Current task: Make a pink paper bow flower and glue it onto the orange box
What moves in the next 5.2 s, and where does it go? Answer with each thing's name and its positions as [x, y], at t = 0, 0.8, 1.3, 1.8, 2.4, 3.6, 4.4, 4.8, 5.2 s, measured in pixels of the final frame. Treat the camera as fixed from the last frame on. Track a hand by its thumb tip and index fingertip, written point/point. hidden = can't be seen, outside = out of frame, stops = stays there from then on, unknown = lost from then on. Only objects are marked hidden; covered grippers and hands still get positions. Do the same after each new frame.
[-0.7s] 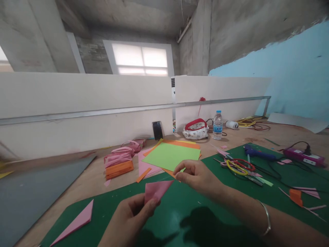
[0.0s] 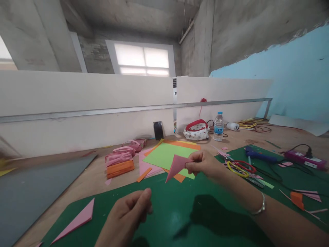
small folded pink paper: [176, 166] [169, 173] [168, 181] [172, 200] [166, 200] [162, 195] [165, 194] [165, 195] [166, 202]
left hand: [155, 189]/[150, 216] [161, 192]/[157, 203] [160, 189]/[146, 214] [173, 207]/[172, 195] [164, 196]/[167, 191] [164, 194]/[161, 186] [162, 197]/[162, 196] [163, 197]/[162, 199] [165, 197]/[166, 205]
right hand: [183, 167]/[187, 171] [177, 174]/[181, 178] [178, 185]/[177, 185] [175, 199]/[168, 186] [174, 201]/[170, 199] [171, 193]/[168, 193] [171, 190]/[172, 195] [173, 190]/[172, 194] [173, 194]/[173, 201]

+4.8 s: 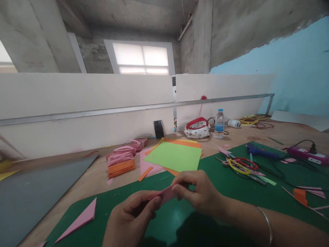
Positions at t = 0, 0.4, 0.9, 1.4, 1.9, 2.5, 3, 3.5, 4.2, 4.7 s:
small folded pink paper: [166, 195] [166, 202] [170, 214] [170, 203] [160, 196] [165, 207] [164, 192] [166, 197] [170, 205] [169, 210]
left hand: [163, 197]/[163, 199] [165, 198]/[166, 205] [169, 201]/[171, 221] [167, 199]/[170, 213] [158, 193]/[157, 211] [174, 213]/[168, 234] [159, 187]/[166, 196] [166, 196]/[167, 200] [171, 201]/[169, 209] [171, 200]/[170, 207]
right hand: [173, 190]/[172, 194] [174, 194]/[173, 201] [173, 206]/[174, 214] [169, 216]/[175, 214] [176, 218]/[180, 204] [172, 208]/[178, 215] [175, 185]/[173, 191] [173, 191]/[173, 195] [170, 203]/[173, 200] [174, 205]/[161, 204]

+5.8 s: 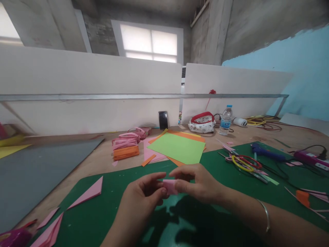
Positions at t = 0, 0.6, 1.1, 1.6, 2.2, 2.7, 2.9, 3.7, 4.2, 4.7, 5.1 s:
small folded pink paper: [170, 187] [170, 182] [173, 189] [170, 186] [170, 182] [170, 180] [168, 179] [172, 176] [173, 174] [175, 174] [173, 180]
left hand: [170, 187]/[168, 175] [171, 183]/[172, 185] [173, 193]/[176, 202] [172, 191]/[170, 199] [165, 188]/[168, 184] [173, 179]/[175, 182] [170, 182]/[172, 182] [155, 183]/[155, 183] [153, 184]/[157, 173] [153, 181]/[157, 179] [163, 177]/[162, 177]
right hand: [173, 183]/[168, 181] [172, 180]/[169, 178] [175, 184]/[175, 190] [172, 181]/[172, 186] [172, 178]/[168, 180] [174, 182]/[169, 174] [172, 187]/[167, 176] [174, 183]/[175, 181] [175, 181]/[176, 178] [177, 181]/[177, 178] [176, 185]/[177, 182]

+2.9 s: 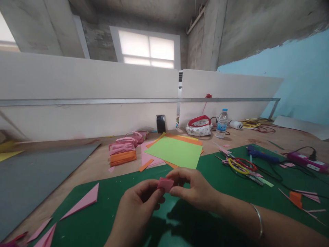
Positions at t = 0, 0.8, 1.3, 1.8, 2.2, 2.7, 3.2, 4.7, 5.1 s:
small folded pink paper: [166, 185] [169, 182] [170, 179] [172, 179] [170, 185] [170, 194] [167, 197] [165, 188] [164, 191]
left hand: [167, 187]/[169, 187] [152, 189]/[152, 189] [150, 190]/[155, 178] [150, 187]/[154, 185] [160, 183]/[159, 182] [171, 201]/[176, 199] [169, 192]/[168, 206] [171, 187]/[169, 195] [170, 195]/[170, 197]
right hand: [169, 192]/[165, 181] [171, 188]/[172, 186] [172, 186]/[173, 183] [174, 186]/[174, 183] [173, 190]/[175, 187] [173, 199]/[164, 168] [168, 201]/[164, 177] [199, 155]/[194, 149] [233, 165]/[234, 162]

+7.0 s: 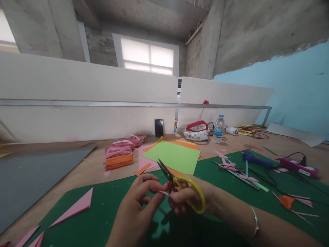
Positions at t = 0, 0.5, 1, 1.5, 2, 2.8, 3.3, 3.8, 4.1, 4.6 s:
small folded pink paper: [164, 191] [162, 193] [163, 188] [163, 187] [147, 178] [149, 181] stops
scissors with yellow and red handles: [177, 183] [179, 178] [182, 177] [178, 182] [169, 194] [167, 199] [169, 199] stops
left hand: [165, 191]/[166, 195] [164, 190]/[162, 198] [171, 191]/[168, 188] [171, 191]/[170, 197] [157, 179]/[155, 187] [158, 182]/[158, 187] [157, 184]/[158, 190] [159, 184]/[157, 189] stops
right hand: [172, 204]/[166, 194] [169, 200]/[167, 180] [168, 193]/[171, 175] [165, 199]/[167, 180] [164, 202]/[161, 194] [160, 217]/[162, 201] [165, 214]/[168, 205] [165, 213]/[169, 205] stops

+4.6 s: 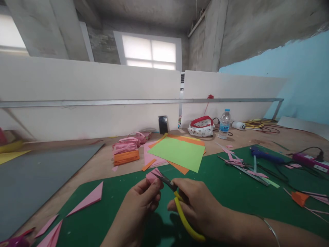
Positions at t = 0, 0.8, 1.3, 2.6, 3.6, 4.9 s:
small folded pink paper: [154, 177] [154, 176] [155, 177] [157, 181] [157, 183] [160, 189]
scissors with yellow and red handles: [176, 193] [178, 193] [178, 193] [184, 186] [184, 190] [184, 191]
left hand: [165, 178]/[163, 183] [163, 177]/[160, 181] [160, 175]/[160, 179] [161, 179]/[160, 184] [162, 181]/[160, 195] [166, 186]/[164, 199]
right hand: [169, 205]/[176, 200] [169, 206]/[177, 198] [166, 208]/[175, 198] [175, 204]/[179, 187] [177, 214]/[184, 192] [176, 210]/[184, 191]

